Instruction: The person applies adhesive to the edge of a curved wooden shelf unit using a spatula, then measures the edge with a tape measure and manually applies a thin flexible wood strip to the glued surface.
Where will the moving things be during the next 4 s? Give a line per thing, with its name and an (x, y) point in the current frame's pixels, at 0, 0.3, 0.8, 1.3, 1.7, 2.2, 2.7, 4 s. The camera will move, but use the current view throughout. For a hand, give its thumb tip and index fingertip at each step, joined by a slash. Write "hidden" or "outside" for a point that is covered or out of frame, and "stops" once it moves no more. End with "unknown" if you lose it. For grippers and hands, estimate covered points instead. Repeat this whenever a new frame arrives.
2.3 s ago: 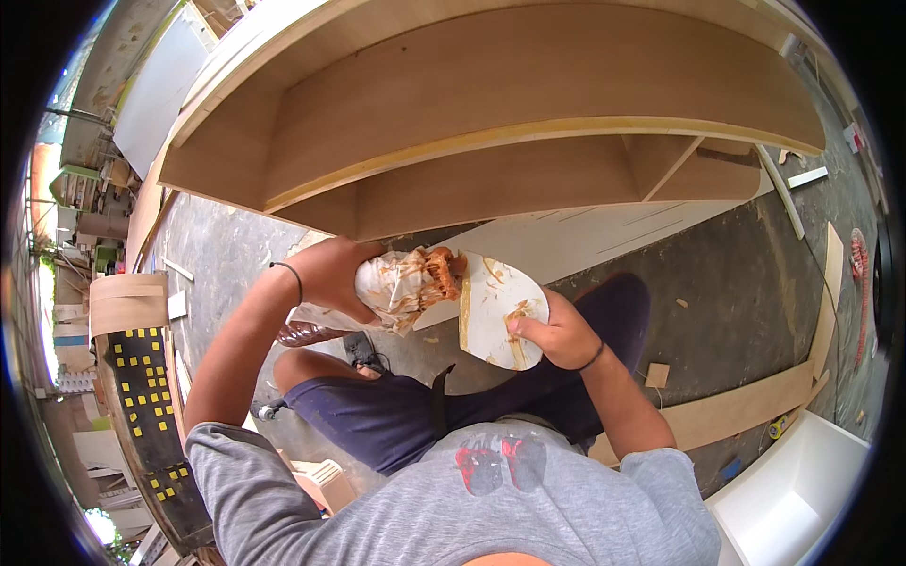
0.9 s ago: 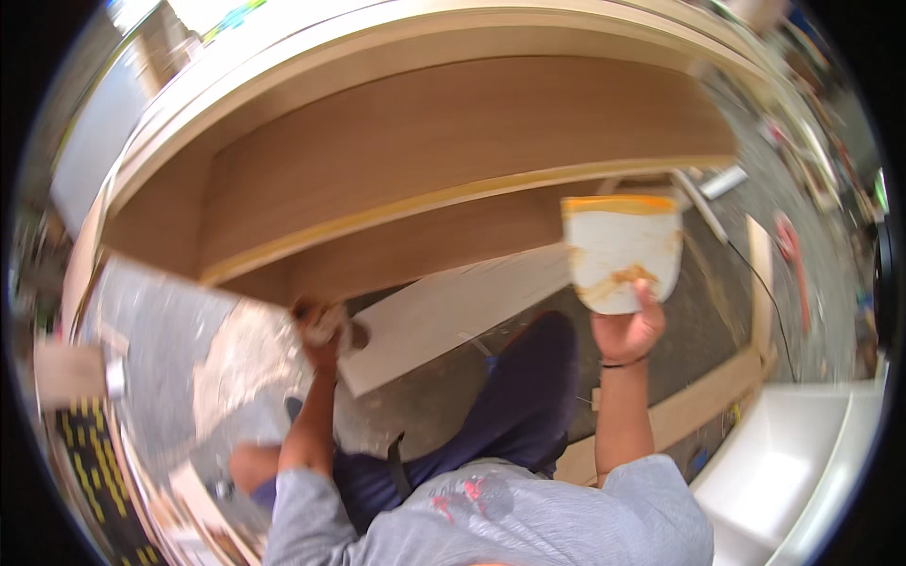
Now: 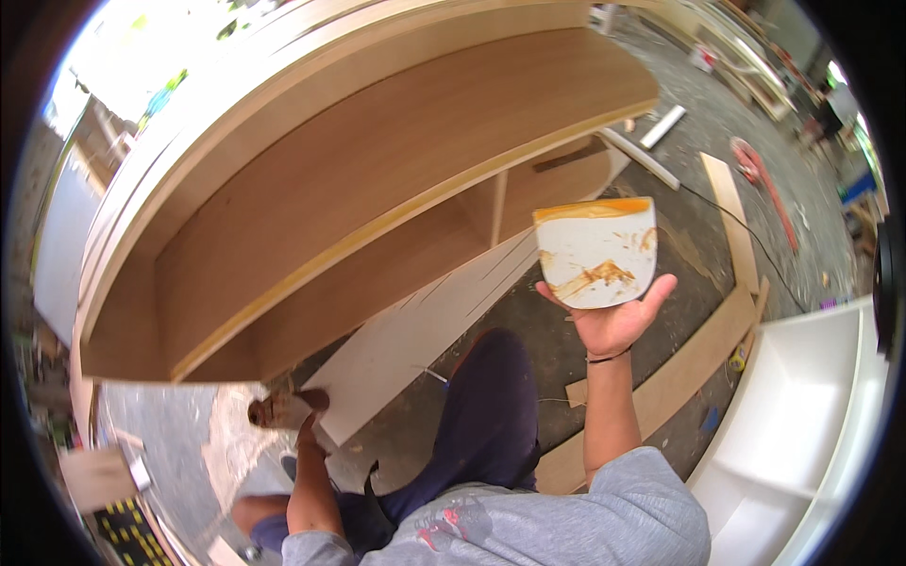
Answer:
white plastic glue spatula: (596, 252) (596, 251) (571, 256) (537, 228) (470, 229) (475, 221) (466, 214) (563, 158)
left hand: (316, 414)/(318, 421) (341, 348)/(336, 343) (307, 173)/(293, 167) (368, 171)/(350, 153) (371, 174)/(354, 155) (371, 178)/(355, 158) (373, 176)/(357, 156) (360, 180)/(348, 157)
right hand: (677, 279)/(618, 221) (663, 268)/(612, 222) (653, 267)/(587, 217) (619, 237)/(553, 195) (459, 283)/(461, 227) (466, 273)/(469, 221) (459, 253)/(463, 209) (560, 196)/(559, 163)

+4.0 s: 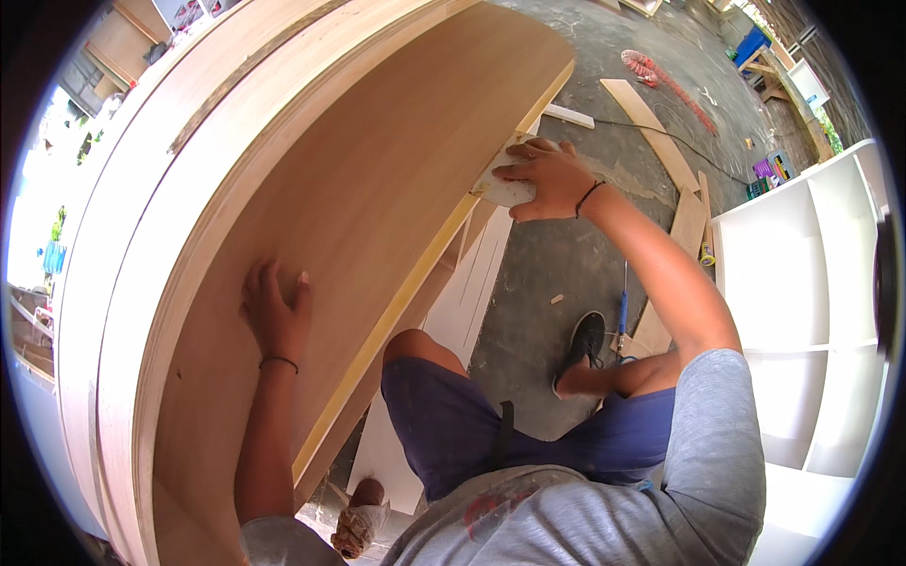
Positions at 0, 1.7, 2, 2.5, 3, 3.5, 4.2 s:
white plastic glue spatula: (507, 170) (575, 213) (554, 239) (521, 275) (429, 323) (402, 318) (389, 339)
right hand: (520, 214)/(503, 175) (601, 233)/(582, 199) (584, 243)/(619, 190) (564, 283)/(551, 265) (481, 311)/(458, 311) (439, 299)/(425, 299) (428, 327)/(427, 328)

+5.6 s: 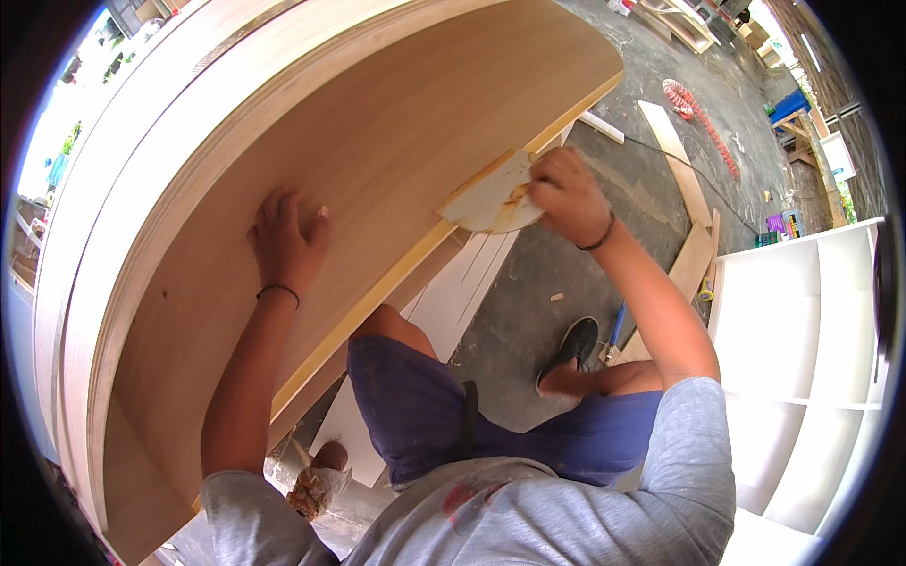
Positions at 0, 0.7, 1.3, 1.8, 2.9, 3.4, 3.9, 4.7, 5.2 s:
white plastic glue spatula: (495, 195) (527, 162) (542, 147) (551, 146) (572, 122) (587, 116) (603, 120) (661, 100) (576, 173)
left hand: (318, 214)/(296, 194) (309, 219)/(290, 200) (304, 221)/(287, 204) (421, 143)/(402, 122) (416, 150)/(398, 128) (410, 154)/(394, 129) (405, 154)/(388, 128) (394, 168)/(373, 147) (367, 473)/(370, 494)
right hand: (536, 194)/(539, 195) (560, 165)/(566, 164) (575, 146)/(580, 144) (585, 149)/(590, 145) (601, 127)/(608, 122) (610, 118)/(614, 115) (625, 125)/(630, 121) (674, 106)/(686, 86) (620, 158)/(583, 172)

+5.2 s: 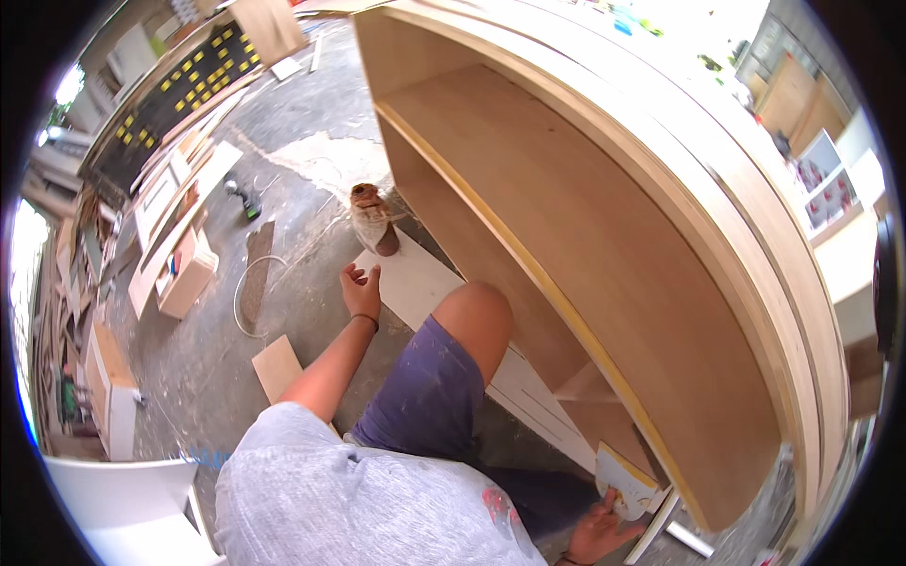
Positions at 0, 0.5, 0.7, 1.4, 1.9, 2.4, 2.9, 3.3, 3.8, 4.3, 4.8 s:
white plastic glue spatula: (624, 481) (613, 484) (597, 490) (588, 422) (594, 385) (558, 421) (543, 425) (550, 428) (622, 441) (633, 496) outside
rag-wrapped glue bottle: (372, 221) (372, 218) (372, 220) (352, 244) (455, 246) (551, 352) (570, 375) (572, 376) (621, 406) (605, 455) (573, 441)
left hand: (377, 265)/(353, 262) (392, 220)/(345, 222) (385, 220)/(352, 225) (350, 227)/(326, 210) (440, 229)/(459, 191) (494, 343)/(519, 303) (500, 369)/(524, 321) (504, 366)/(525, 318) (549, 390)/(571, 343) (561, 454)/(585, 426) (552, 446)/(574, 423)
right hand: (636, 521)/(625, 487) (591, 498)/(594, 483) (599, 507)/(597, 495) (594, 448)/(606, 412) (615, 416)/(615, 373) (574, 443)/(579, 398) (552, 442)/(561, 397) (556, 444)/(565, 398) (620, 467)/(644, 424) (613, 531)/(652, 507) outside

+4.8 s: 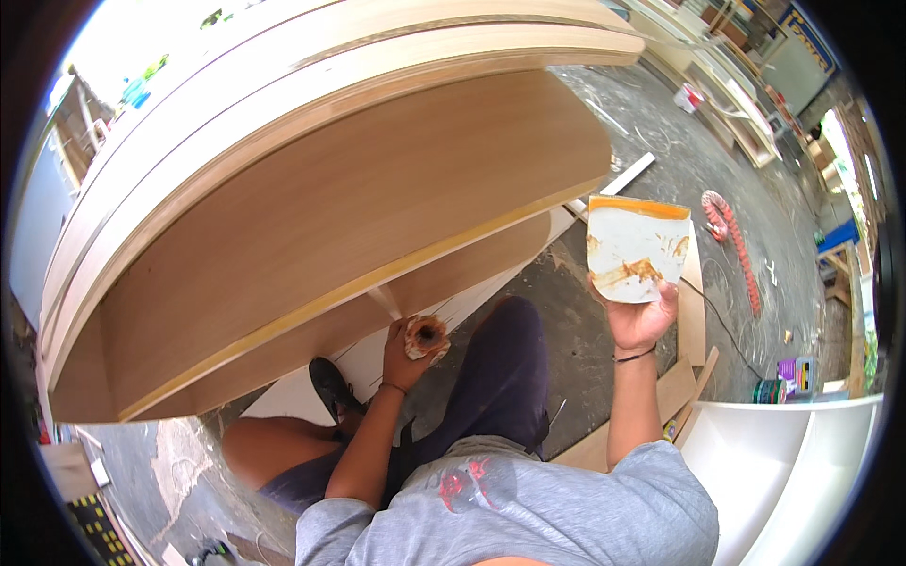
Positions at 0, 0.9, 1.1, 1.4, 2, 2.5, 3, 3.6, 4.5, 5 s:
white plastic glue spatula: (637, 248) (697, 285) (680, 280) (685, 247) (649, 195) (626, 195) (552, 223) (552, 226) (534, 222) (515, 234)
rag-wrapped glue bottle: (423, 340) (438, 365) stops
left hand: (437, 350)/(419, 321) (442, 383)/(423, 350) (445, 394)/(421, 350) (411, 410)/(390, 357) (358, 197)/(342, 183) stops
right hand: (670, 286)/(647, 233) (736, 318)/(713, 266) (727, 307)/(698, 258) (741, 270)/(706, 219) (715, 203)/(667, 164) (686, 195)/(632, 168) (551, 254)/(554, 216) (532, 260)/(549, 223) (523, 255)/(539, 224) (504, 267)/(519, 237)

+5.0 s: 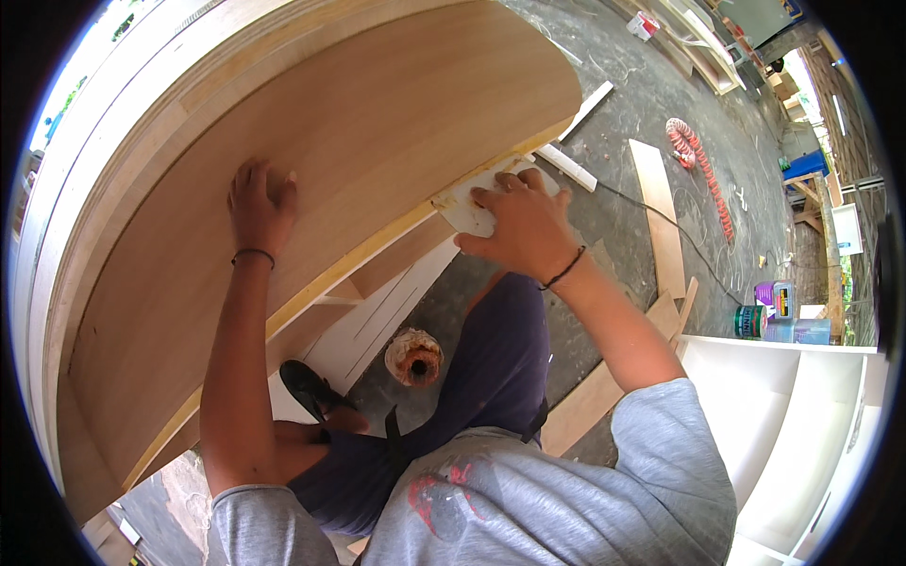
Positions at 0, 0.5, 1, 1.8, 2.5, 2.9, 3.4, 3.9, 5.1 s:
white plastic glue spatula: (478, 198) (505, 197) (532, 157) (559, 142) (564, 138) (564, 139) (603, 178) (537, 174) (567, 132)
right hand: (471, 240)/(483, 199) (490, 238)/(505, 199) (529, 199)/(538, 161) (557, 173)/(563, 142) (565, 173)/(568, 143) (565, 170)/(572, 141) (649, 177)/(607, 161) (559, 178)/(542, 167) (584, 132)/(570, 125)

